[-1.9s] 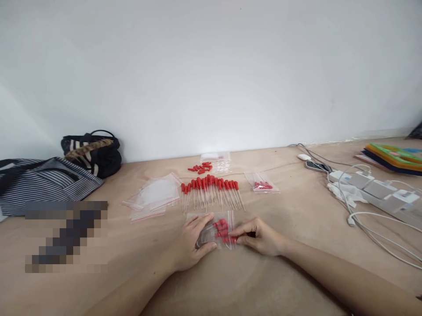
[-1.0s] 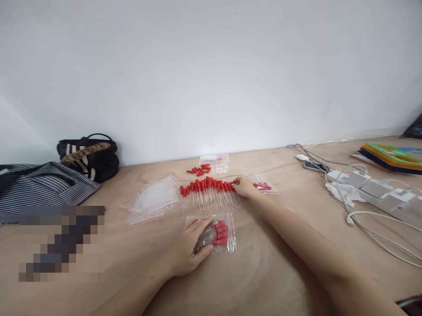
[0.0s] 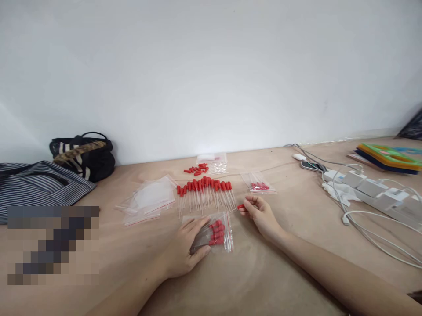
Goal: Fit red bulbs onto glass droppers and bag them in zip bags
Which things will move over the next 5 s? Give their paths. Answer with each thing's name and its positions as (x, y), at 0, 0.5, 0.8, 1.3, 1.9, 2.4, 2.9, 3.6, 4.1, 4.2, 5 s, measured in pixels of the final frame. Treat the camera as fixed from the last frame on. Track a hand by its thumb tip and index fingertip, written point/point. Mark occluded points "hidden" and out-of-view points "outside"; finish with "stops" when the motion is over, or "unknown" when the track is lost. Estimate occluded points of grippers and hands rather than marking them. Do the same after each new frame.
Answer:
clear zip bag: (208, 233) (208, 234) (208, 233) (208, 233) (205, 232) (205, 239) (208, 249) (223, 251) (226, 255) stops
glass dropper with red bulb: (232, 210) (216, 222) (207, 228) hidden hidden hidden hidden hidden hidden hidden hidden
left hand: (206, 247)/(211, 220) (207, 248)/(212, 219) (207, 248)/(212, 219) (206, 247)/(211, 218) (207, 246)/(212, 219) (215, 252)/(215, 229) (215, 217)/(214, 210) (215, 218)/(209, 223) stops
right hand: (244, 200)/(247, 200) (225, 219)/(227, 217) (221, 224)/(222, 221) (215, 219)/(217, 211) (213, 218)/(218, 218) (225, 237)/(232, 235) (225, 233)/(228, 226) (228, 216)/(232, 221) stops

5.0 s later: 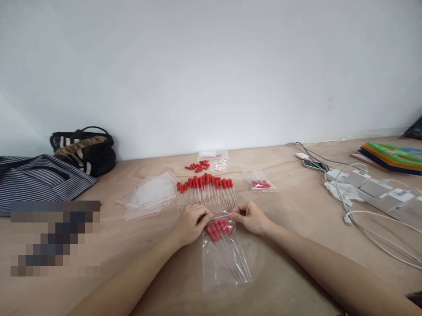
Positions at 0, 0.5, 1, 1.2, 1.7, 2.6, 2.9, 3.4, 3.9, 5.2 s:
clear zip bag: (224, 251) (223, 250) (225, 252) (225, 257) (224, 260) (208, 240) (209, 239) (212, 194) stops
left hand: (212, 215)/(210, 223) (208, 216)/(206, 224) (210, 216)/(209, 222) (213, 218)/(211, 224) (213, 219)/(210, 227) (220, 251)/(222, 251) (214, 253)/(217, 253) (203, 199)/(209, 200) (210, 209)/(215, 210) (214, 209)/(218, 210)
right hand: (228, 215)/(231, 220) (228, 217)/(229, 221) (225, 215)/(226, 220) (223, 218)/(224, 221) (218, 222)/(223, 225) (233, 223)/(221, 223) (231, 220)/(224, 225) (229, 199)/(224, 201) (226, 202)/(224, 203) (222, 205)/(221, 207)

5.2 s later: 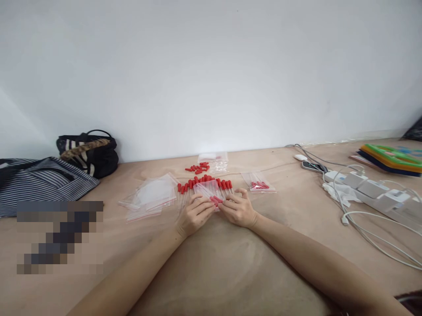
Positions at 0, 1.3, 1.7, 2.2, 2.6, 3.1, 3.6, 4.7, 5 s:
clear zip bag: (210, 195) (209, 195) (243, 179) (253, 179) (250, 179) (256, 176) stops
clear zip bag: hidden hidden hidden hidden (158, 188) (159, 187) (158, 180) (197, 232) (198, 234)
left hand: (213, 209)/(217, 210) (200, 209)/(208, 206) (200, 205)/(203, 195) (199, 205)/(201, 201) (181, 206)/(181, 202) (164, 193)/(163, 189) (155, 185)/(157, 186) (218, 246)/(215, 213) (221, 251)/(219, 217)
right hand: (222, 205)/(220, 208) (227, 201)/(222, 203) (257, 182)/(255, 183) (265, 181)/(261, 181) (258, 192)/(251, 184) (254, 191)/(250, 184) (247, 197)/(243, 196) (229, 228)/(223, 225) (227, 240)/(219, 235)

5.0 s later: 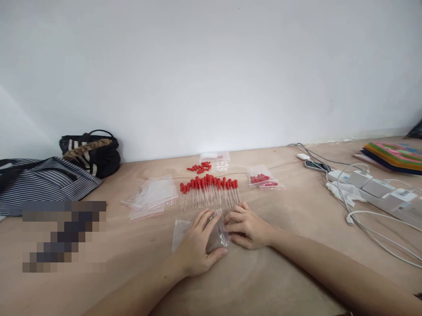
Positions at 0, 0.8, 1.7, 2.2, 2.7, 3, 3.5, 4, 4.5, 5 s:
clear zip bag: (201, 233) (204, 231) (204, 231) (205, 231) (211, 234) stops
glass dropper with red bulb: (238, 193) (238, 193) (245, 196) (215, 235) (209, 237) (209, 237) (209, 237) (209, 237) hidden hidden
glass dropper with red bulb: hidden hidden (236, 194) (236, 194) (236, 194) (236, 194) (247, 205) (222, 229) (216, 232) hidden
left hand: (223, 250)/(221, 217) (220, 243)/(217, 213) (221, 242)/(219, 214) (223, 242)/(220, 214) (206, 249)/(207, 218) (204, 251)/(207, 223) (208, 250)/(212, 222) stops
right hand: (230, 239)/(222, 234) (234, 227)/(229, 223) (245, 178)/(249, 181) (226, 231)/(225, 226) (234, 214)/(235, 212) (236, 185)/(236, 183) (248, 185)/(251, 188) (234, 225)/(236, 222) (230, 215)/(233, 214) (228, 179)/(230, 182)

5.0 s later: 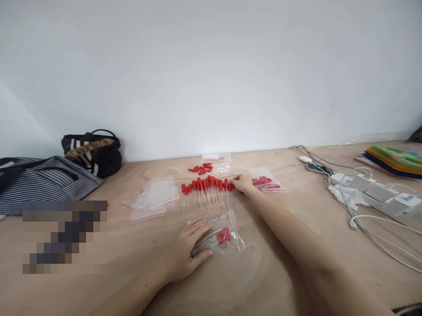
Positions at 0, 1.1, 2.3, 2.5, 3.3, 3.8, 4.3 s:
glass dropper with red bulb: (233, 193) (219, 228) (217, 230) (216, 231) (216, 228) (211, 229) hidden
right hand: (230, 180)/(232, 183) (231, 219)/(234, 222) (226, 226)/(226, 227) (228, 229)/(224, 214) (231, 226)/(235, 223) (232, 230)/(223, 222) (234, 186)/(232, 185)

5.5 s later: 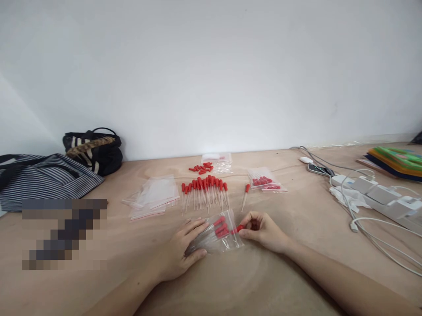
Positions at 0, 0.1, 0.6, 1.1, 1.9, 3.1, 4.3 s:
clear zip bag: (215, 234) (214, 234) (213, 234) (213, 233) hidden (212, 232) (250, 219)
glass dropper with red bulb: (229, 235) (223, 238) (216, 240) hidden hidden hidden hidden
glass dropper with red bulb: (245, 197) (245, 197) (245, 197) (241, 196) hidden (216, 243) hidden
right hand: (238, 234)/(243, 230) (236, 237)/(238, 234) (237, 214)/(236, 215) (246, 193)/(246, 194) (250, 227)/(250, 232) (233, 229)/(233, 224) (262, 225)/(260, 223)

